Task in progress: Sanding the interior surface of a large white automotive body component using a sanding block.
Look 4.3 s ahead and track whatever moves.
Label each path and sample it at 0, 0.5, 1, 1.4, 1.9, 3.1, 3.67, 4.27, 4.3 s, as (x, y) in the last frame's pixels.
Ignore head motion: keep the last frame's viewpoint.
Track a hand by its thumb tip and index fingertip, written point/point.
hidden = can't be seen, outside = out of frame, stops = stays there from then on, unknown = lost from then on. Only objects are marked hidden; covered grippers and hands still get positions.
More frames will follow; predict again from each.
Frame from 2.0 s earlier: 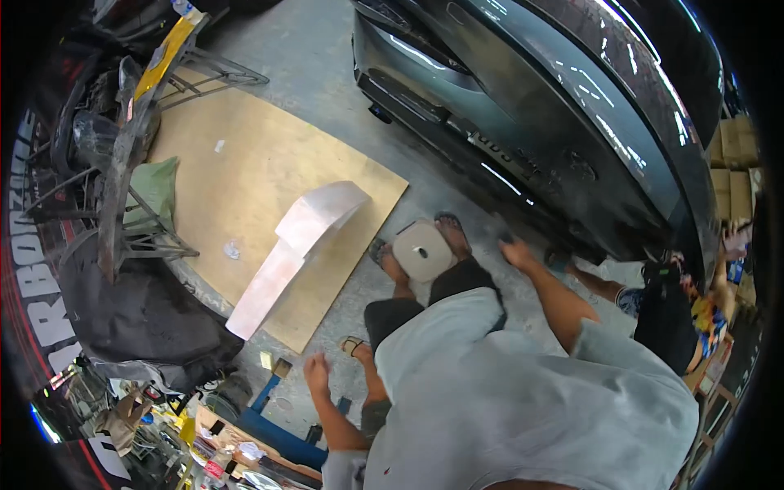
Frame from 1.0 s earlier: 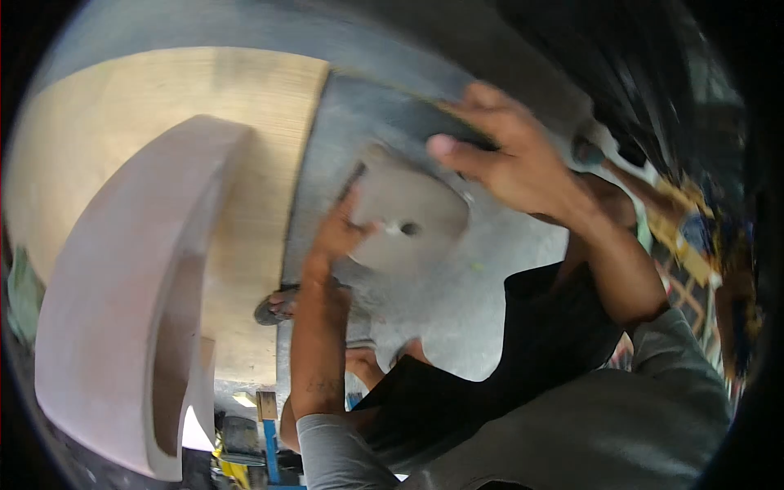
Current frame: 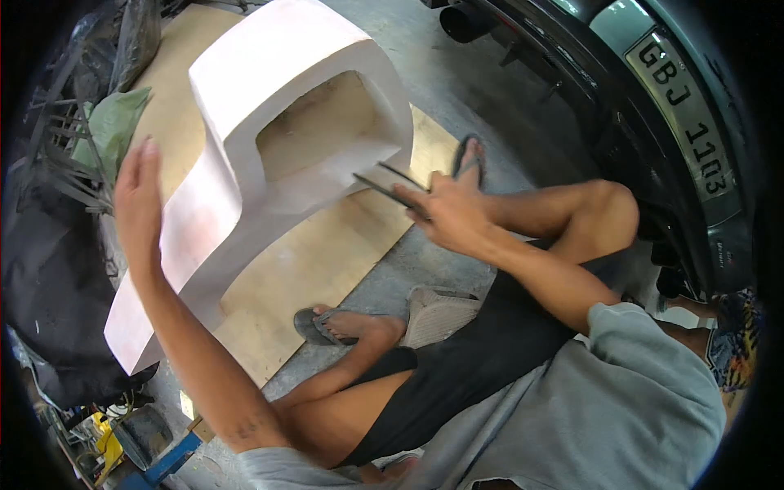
sanding block with sandpaper: (394, 190) (390, 156) (413, 176) (382, 149) (411, 179) (349, 188) (353, 187) (375, 175) (359, 189)
left hand: (147, 146)/(148, 138) (206, 161)/(190, 158) (191, 147)/(196, 143) (202, 161)/(193, 154) (213, 135)/(211, 155) (211, 170)/(200, 156) (205, 159)/(201, 166) stops
right hand: (417, 217)/(399, 188) (414, 198)/(398, 161) (419, 199)/(412, 174) (399, 177)/(391, 151) (421, 206)/(410, 175) (379, 219)/(360, 185) (381, 217)/(368, 181) stops

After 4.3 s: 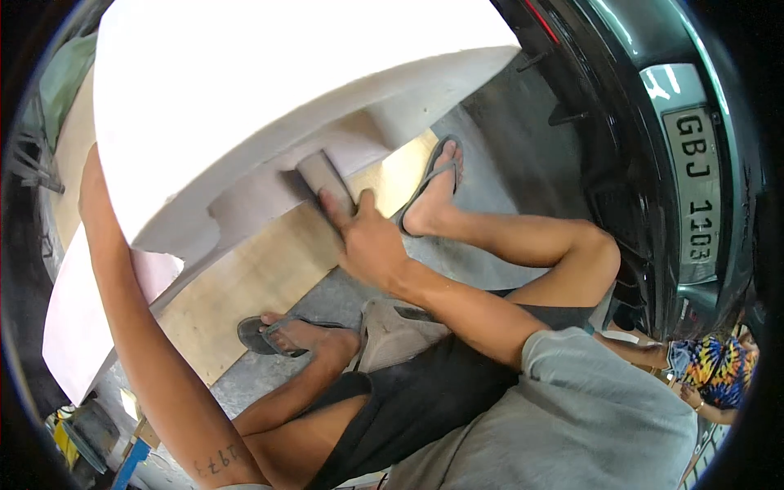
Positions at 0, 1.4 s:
right hand: (350, 222)/(340, 181) (304, 236)/(293, 205)

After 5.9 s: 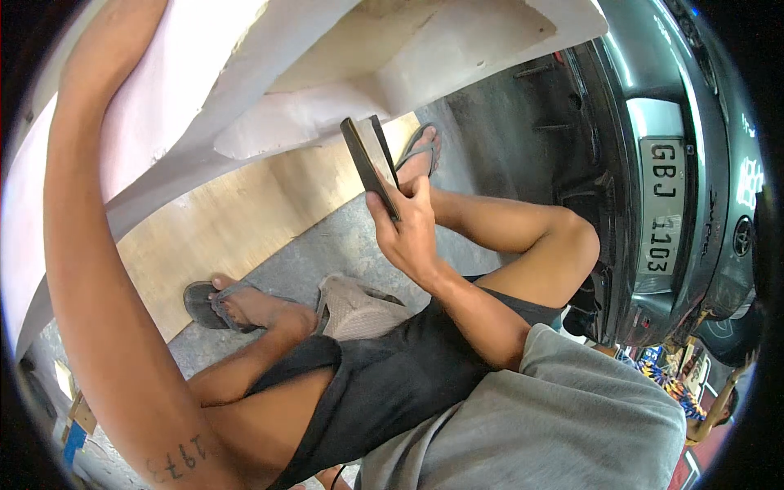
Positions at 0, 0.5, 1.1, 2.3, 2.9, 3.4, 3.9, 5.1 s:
sanding block with sandpaper: (372, 162) (352, 139) (321, 146) (368, 164) (375, 122) (367, 134) (346, 153) (329, 146)
left hand: outside/(148, 3) outside/(142, 18) (147, 8)/(140, 15) outside/(133, 27) (155, 42)/(145, 47) (171, 62)/(157, 66) (171, 32)/(151, 40) outside/(137, 21)
right hand: (371, 201)/(372, 170) (346, 176)/(344, 146) (345, 181)/(345, 155) (370, 209)/(366, 177) (355, 170)/(357, 142) (353, 172)/(361, 144) (348, 187)/(348, 158) (324, 181)/(326, 149)

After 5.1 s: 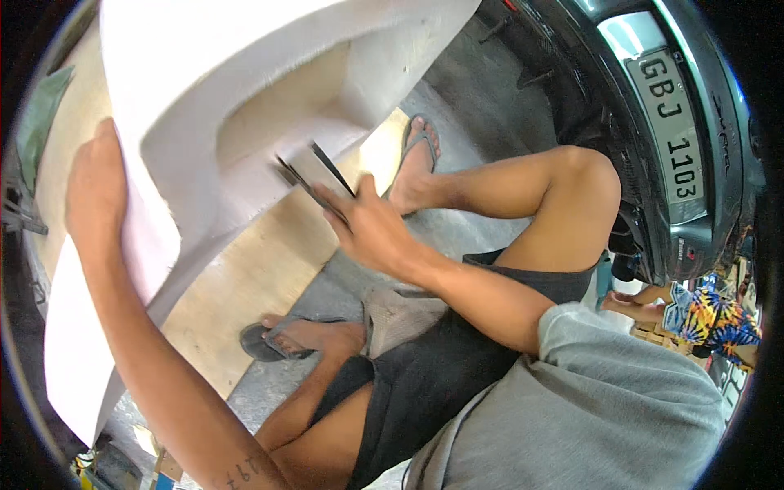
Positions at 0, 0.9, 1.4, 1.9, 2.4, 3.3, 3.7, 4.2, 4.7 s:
sanding block with sandpaper: (318, 179) (332, 184) (317, 181) (373, 262) (381, 252) (309, 174) (342, 147) (332, 143) (354, 142)
left hand: (104, 125)/(104, 141) (111, 145)/(103, 155) (88, 169)/(75, 164) (333, 238)/(287, 197) (327, 244)/(302, 208) (76, 229)/(66, 228) (72, 227)/(66, 228) (68, 231)/(63, 231) (67, 232)/(56, 232)
right hand: (325, 213)/(318, 182) (340, 222)/(330, 193) (339, 232)/(326, 201) (391, 287)/(380, 268) (397, 278)/(388, 260) (349, 196)/(334, 154) (356, 189)/(347, 150) (347, 195)/(336, 150) (365, 185)/(351, 151)

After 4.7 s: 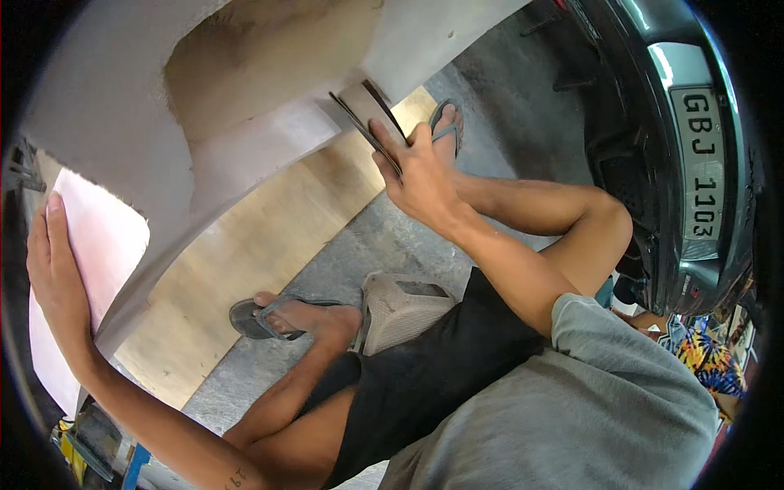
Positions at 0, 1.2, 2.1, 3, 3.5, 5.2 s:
sanding block with sandpaper: (371, 122) (368, 97) (353, 99) (337, 127) (312, 140) (304, 133)
left hand: (51, 209)/(43, 206) (52, 212)/(48, 214) (59, 212)/(53, 214) (50, 230)/(49, 224) (61, 233)/(51, 221) (56, 222)/(52, 222)
right hand: (377, 170)/(366, 132) (384, 148)/(379, 114) (377, 152)/(371, 116) (343, 181)/(334, 134) (339, 172)/(334, 131) (314, 174)/(335, 132)

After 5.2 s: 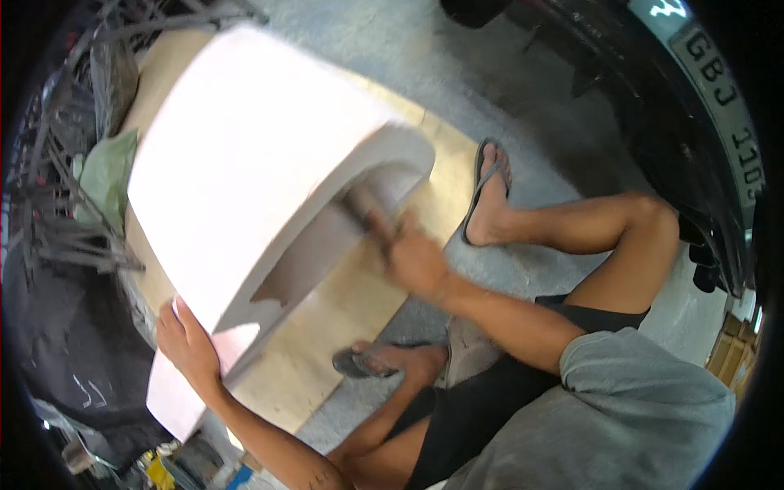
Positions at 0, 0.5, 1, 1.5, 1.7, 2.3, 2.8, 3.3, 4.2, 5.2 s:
sanding block with sandpaper: (368, 213) (396, 220) (409, 178) (415, 209) (440, 183) (416, 188) (424, 174) (430, 173) (444, 188) (366, 295)
left hand: (179, 304)/(172, 301) (185, 303)/(178, 303) (180, 302)/(176, 299) (178, 299)/(153, 289) (240, 225)/(213, 219) (234, 214)/(225, 214) (222, 224)/(218, 225) (241, 234)/(229, 232) (246, 226)/(218, 219) unknown
right hand: (383, 245)/(392, 206) (415, 259)/(400, 217) (431, 211)/(415, 179) (442, 234)/(422, 207) (464, 208)/(451, 183) (450, 196)/(450, 176) (440, 192)/(452, 172) (447, 210)/(452, 202) (460, 227)/(457, 218) (387, 309)/(379, 276)

